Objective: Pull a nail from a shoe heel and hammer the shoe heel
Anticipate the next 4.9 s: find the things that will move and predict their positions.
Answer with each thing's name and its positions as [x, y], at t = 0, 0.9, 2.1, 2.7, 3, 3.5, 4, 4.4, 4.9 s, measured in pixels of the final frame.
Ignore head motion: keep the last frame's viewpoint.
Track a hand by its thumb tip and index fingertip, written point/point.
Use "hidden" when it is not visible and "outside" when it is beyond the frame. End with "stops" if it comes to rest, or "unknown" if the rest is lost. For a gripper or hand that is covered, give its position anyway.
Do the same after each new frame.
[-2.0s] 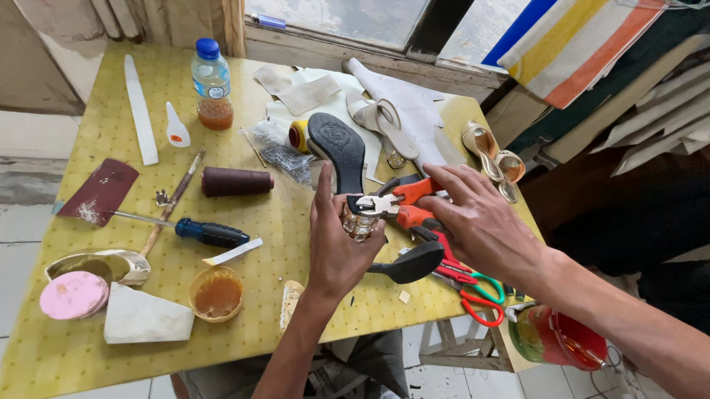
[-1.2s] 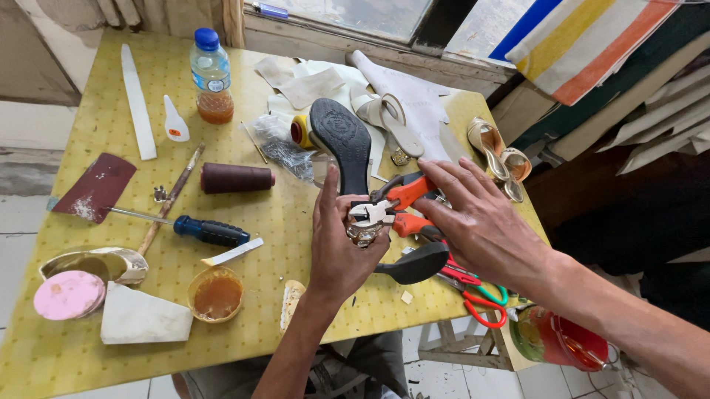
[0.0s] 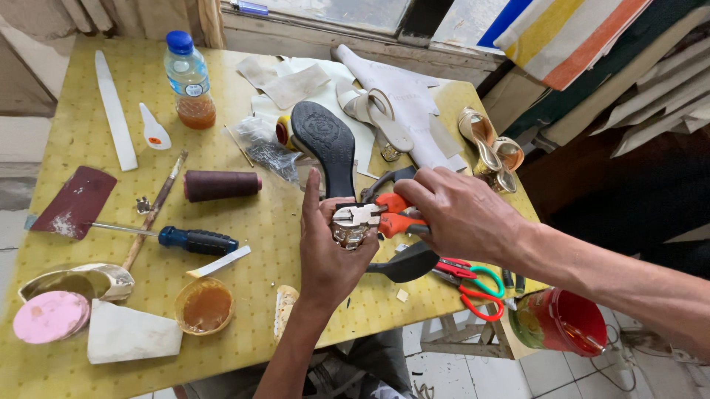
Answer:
orange-handled cutting pliers: [383, 215] [457, 223] [450, 224] stops
cobbler's hammer: [379, 184] [379, 184] [459, 169] [492, 142] [467, 160] [512, 130] [481, 157] [433, 186] [429, 175]
left hand: [374, 234]/[313, 172] [372, 229]/[349, 202] [375, 226]/[353, 211] stops
right hand: [408, 221]/[401, 196] [454, 247]/[464, 216] [467, 186]/[455, 186] [499, 156]/[487, 167] [471, 173]/[465, 197] [512, 135]/[501, 196] [482, 177]/[461, 183] [439, 205]/[430, 211] [433, 193]/[440, 216]

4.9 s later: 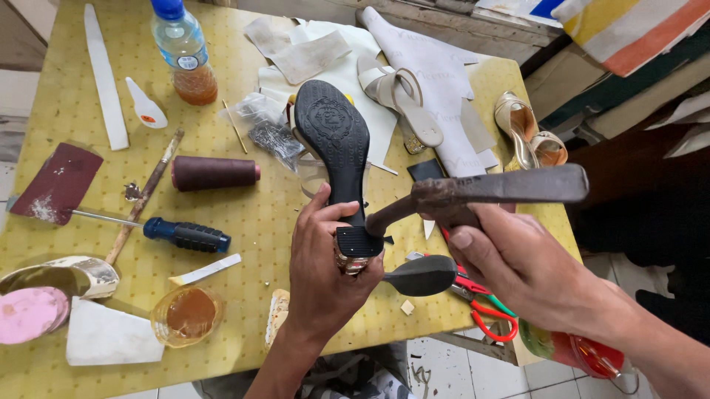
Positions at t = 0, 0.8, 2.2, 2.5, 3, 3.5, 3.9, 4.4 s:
black-soled sandal with gold heel: [344, 168] [342, 171] [340, 169] [341, 171] [340, 178] [330, 185] [330, 189] [355, 198]
cobbler's hammer: [453, 204] [556, 229] [458, 228] [509, 211] [427, 216] [528, 190] [529, 197] [527, 220]
left hand: [375, 254]/[352, 232] [375, 255]/[350, 233] [377, 254]/[348, 234] [376, 253]/[348, 234] [379, 253]/[348, 231] [378, 252]/[339, 248] [381, 259]/[339, 244] [384, 254]/[355, 207]
right hand: [456, 230]/[460, 254] [538, 265]/[503, 260] [455, 260]/[448, 269] [508, 241]/[497, 272] [435, 247]/[403, 236] [530, 203]/[492, 180] [529, 200]/[504, 195] [530, 235]/[503, 221]

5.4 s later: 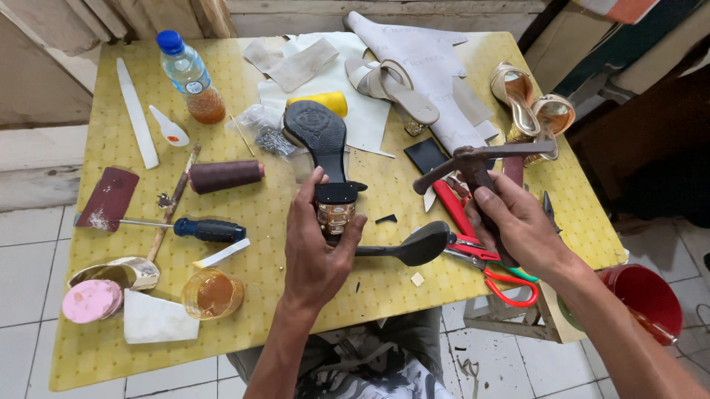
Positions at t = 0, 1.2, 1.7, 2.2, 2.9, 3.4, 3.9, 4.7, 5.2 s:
cobbler's hammer: [477, 177] [409, 168] [385, 152] [446, 106] [374, 180] [371, 182] [366, 185] [387, 171] [410, 177]
left hand: [362, 217]/[318, 172] [363, 213]/[332, 213] [358, 211]/[328, 210] stops
right hand: [484, 191]/[465, 181] [421, 185]/[434, 207] [396, 173]/[403, 187] [447, 120]/[435, 156] [391, 206]/[385, 204] [395, 206]/[407, 213] [383, 209]/[390, 214] [406, 195]/[409, 210] [426, 214]/[420, 221]

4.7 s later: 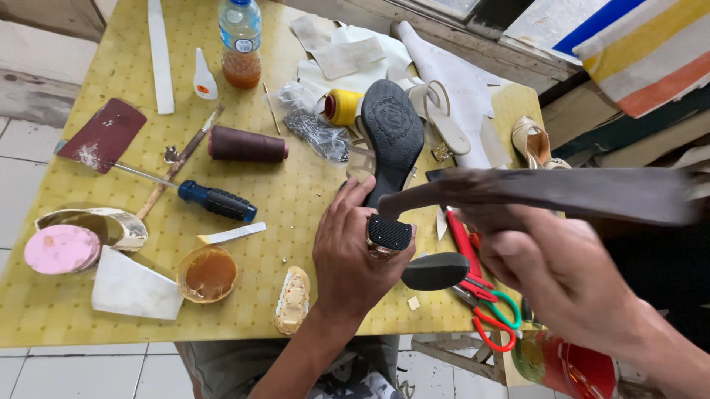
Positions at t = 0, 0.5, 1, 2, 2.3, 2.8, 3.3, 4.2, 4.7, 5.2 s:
cobbler's hammer: [479, 202] [507, 216] [556, 215] [485, 243] [470, 240] [513, 235] [458, 298] [397, 320] [514, 206] [570, 223]
right hand: [504, 233]/[485, 245] [529, 261]/[496, 260] [573, 252]/[508, 249] [508, 281]/[494, 287] [490, 274]/[476, 271] [523, 269]/[504, 285] [431, 273]/[436, 236] [401, 254]/[395, 242] [525, 235]/[506, 218] [561, 261]/[568, 277]

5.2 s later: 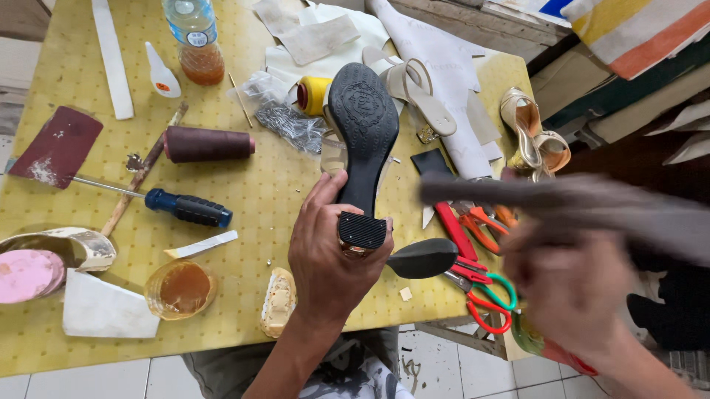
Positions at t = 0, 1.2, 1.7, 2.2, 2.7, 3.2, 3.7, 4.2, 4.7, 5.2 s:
black-soled sandal with gold heel: [364, 153] [366, 154] [366, 156] [364, 153] [364, 155] [365, 152] [366, 152] [406, 200] [419, 215] [424, 260]
cobbler's hammer: [555, 211] [555, 210] [476, 199] [502, 175] [438, 229] [504, 236] [524, 246] [586, 214] [539, 183] [566, 253]
left hand: [387, 222]/[359, 216] [388, 223]/[359, 212] [386, 224]/[358, 212] [388, 225]/[357, 214] [388, 226]/[357, 212] [386, 230]/[357, 211] [384, 228]/[358, 211] [389, 260]/[371, 232] [381, 262]/[379, 225] [362, 259]/[351, 217]
right hand: [546, 252]/[554, 268] [555, 237]/[507, 233] [490, 233]/[486, 251] [501, 212]/[464, 194] [454, 267]/[446, 254] [506, 265]/[486, 277] [520, 259]/[494, 290] [583, 242]/[543, 215] [540, 197]/[509, 192] [565, 265]/[533, 249]

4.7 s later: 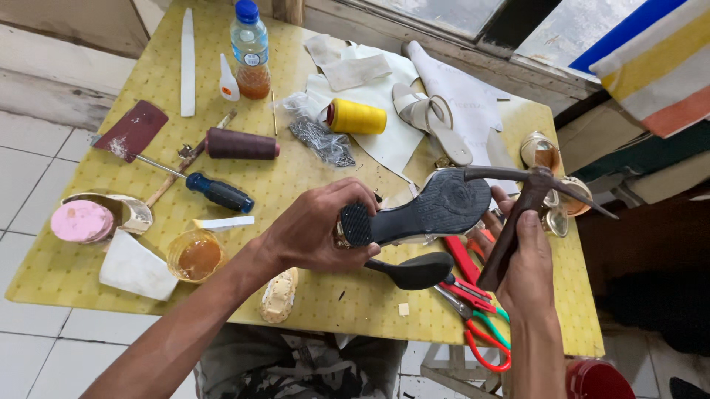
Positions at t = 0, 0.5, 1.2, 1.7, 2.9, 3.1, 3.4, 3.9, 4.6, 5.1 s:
black-soled sandal with gold heel: [413, 216] [413, 259] [358, 306] [354, 301] stops
cobbler's hammer: [530, 202] [557, 275] [511, 340] [454, 233] [423, 223] [461, 233] [462, 219] [568, 251] [444, 236] [511, 276]
left hand: [371, 250]/[373, 215] [354, 242]/[348, 203] [376, 251]/[361, 231] [372, 248]/[372, 227] [373, 247]/[376, 224] [373, 247]/[381, 216] [370, 247]/[371, 217] [373, 249]/[372, 225] stops
right hand: [530, 215]/[503, 209] [554, 285]/[527, 270] [503, 356]/[484, 331] [451, 258]/[442, 255] [424, 252]/[421, 242] [445, 255]/[447, 274] [457, 242]/[446, 239] [507, 259]/[492, 234] [439, 258]/[435, 270] [495, 286]/[469, 289]

